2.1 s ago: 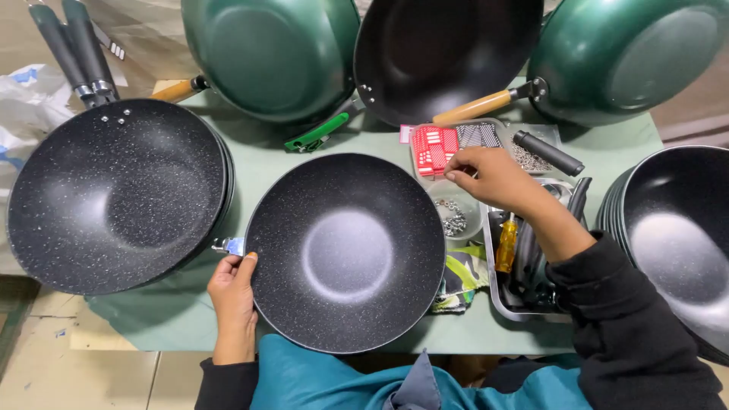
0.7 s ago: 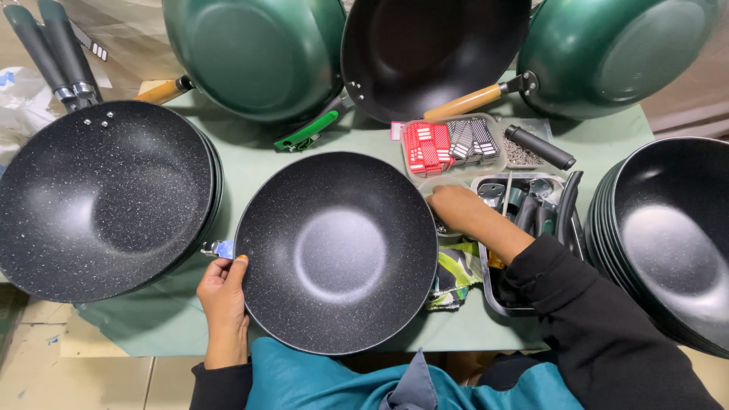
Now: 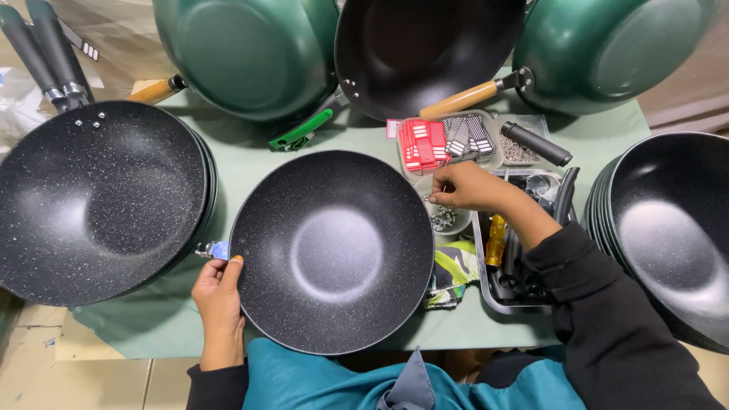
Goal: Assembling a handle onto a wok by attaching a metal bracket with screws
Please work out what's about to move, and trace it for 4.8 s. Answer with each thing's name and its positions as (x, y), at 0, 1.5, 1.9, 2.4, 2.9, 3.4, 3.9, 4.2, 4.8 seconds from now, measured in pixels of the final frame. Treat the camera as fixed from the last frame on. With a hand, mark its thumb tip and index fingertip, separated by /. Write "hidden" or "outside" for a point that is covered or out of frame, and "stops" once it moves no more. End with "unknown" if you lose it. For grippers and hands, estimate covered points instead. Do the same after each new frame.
black speckled wok without handle: (331, 252) (340, 251) (344, 253) stops
left hand: (241, 259)/(234, 259) (245, 256)/(237, 256) (239, 258)/(235, 246) (230, 265)/(234, 262) (221, 265)/(222, 258) (231, 265)/(229, 259) stops
right hand: (436, 203)/(438, 200) (445, 204)/(447, 208) (459, 200)/(461, 199) (349, 226)/(353, 221) (238, 254)/(244, 251) (230, 260)/(232, 259) (253, 235)/(244, 238) (265, 234)/(255, 236) (258, 237)/(259, 236)

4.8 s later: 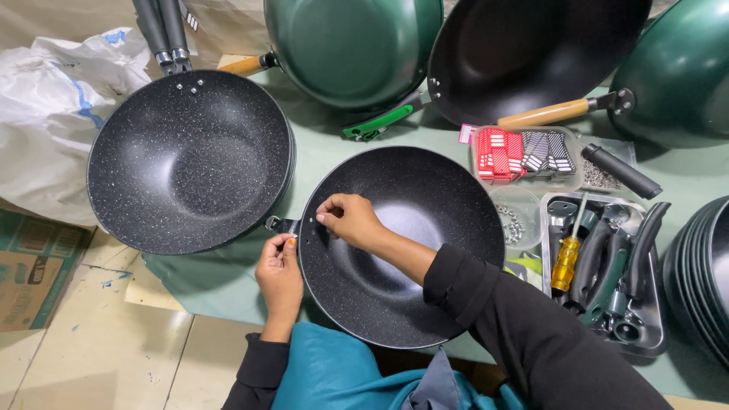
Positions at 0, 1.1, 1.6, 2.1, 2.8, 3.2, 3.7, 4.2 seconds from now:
left hand: (288, 238)/(292, 235) (286, 238)/(288, 238) (292, 229)/(290, 226) (299, 225)/(296, 217) (300, 229)/(297, 220) (301, 225)/(299, 217) (307, 222)/(302, 220) (312, 231)/(304, 221)
right hand: (320, 217)/(321, 216) (321, 229)/(320, 225) (320, 220)/(320, 215) (315, 218)/(314, 214) (314, 218)/(315, 214) (316, 217)/(304, 205) stops

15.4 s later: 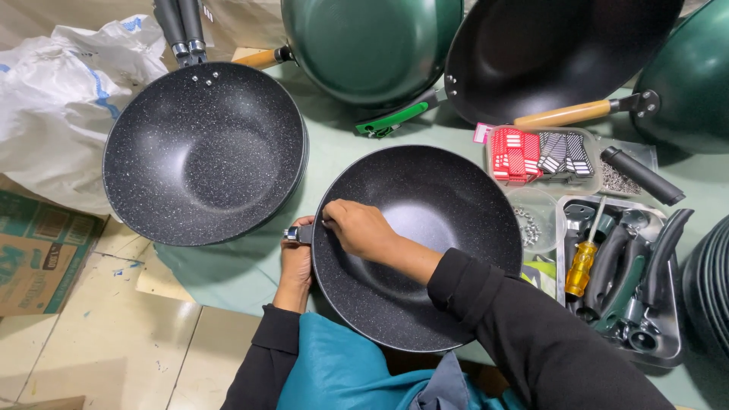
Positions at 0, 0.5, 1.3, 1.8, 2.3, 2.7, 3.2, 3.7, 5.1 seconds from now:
black speckled wok without handle: (417, 248) (417, 248) (416, 248) (416, 248) (416, 248) (416, 249) (417, 247) (416, 248) (394, 245)
left hand: (323, 228)/(317, 219) (323, 229)/(317, 220) (324, 229)/(318, 220) (324, 229)/(317, 221) (324, 230)/(317, 222) (323, 230)/(316, 221) (322, 231)/(315, 222) (324, 231)/(316, 220) (298, 235)/(298, 231)
right hand: (328, 222)/(330, 219) (327, 221)/(330, 220) (329, 222)/(329, 220) (328, 220)/(330, 220) (330, 221)/(330, 220) (330, 220)/(330, 221) (330, 219)/(330, 220) (328, 222)/(331, 218) (525, 217)/(510, 220)

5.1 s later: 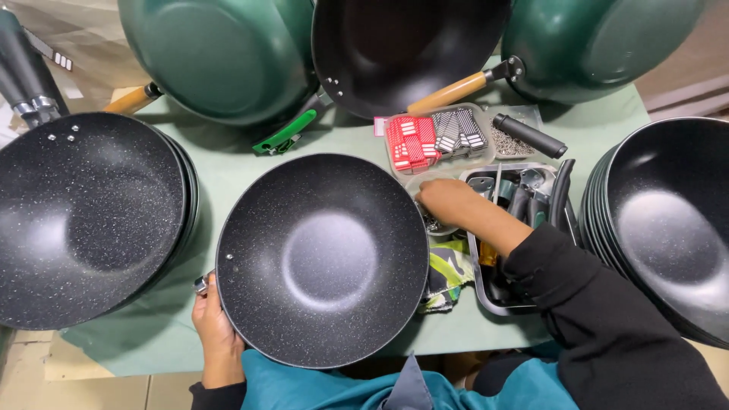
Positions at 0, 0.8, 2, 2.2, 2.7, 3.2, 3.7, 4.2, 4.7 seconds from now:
black speckled wok without handle: (322, 261) (323, 259) (332, 258) (334, 257) (336, 256) (337, 256) (331, 260) stops
metal handle bracket: (204, 284) (203, 280) (205, 273) (206, 269) (206, 267) (207, 268) (203, 271) stops
right hand: (440, 202)/(428, 208) (444, 194)/(435, 194) (434, 193)/(440, 198) (435, 193)/(441, 197) (435, 197)/(439, 201) (438, 197)/(442, 201) (354, 230)/(353, 225) (227, 283)/(229, 282) (227, 285)/(227, 281)

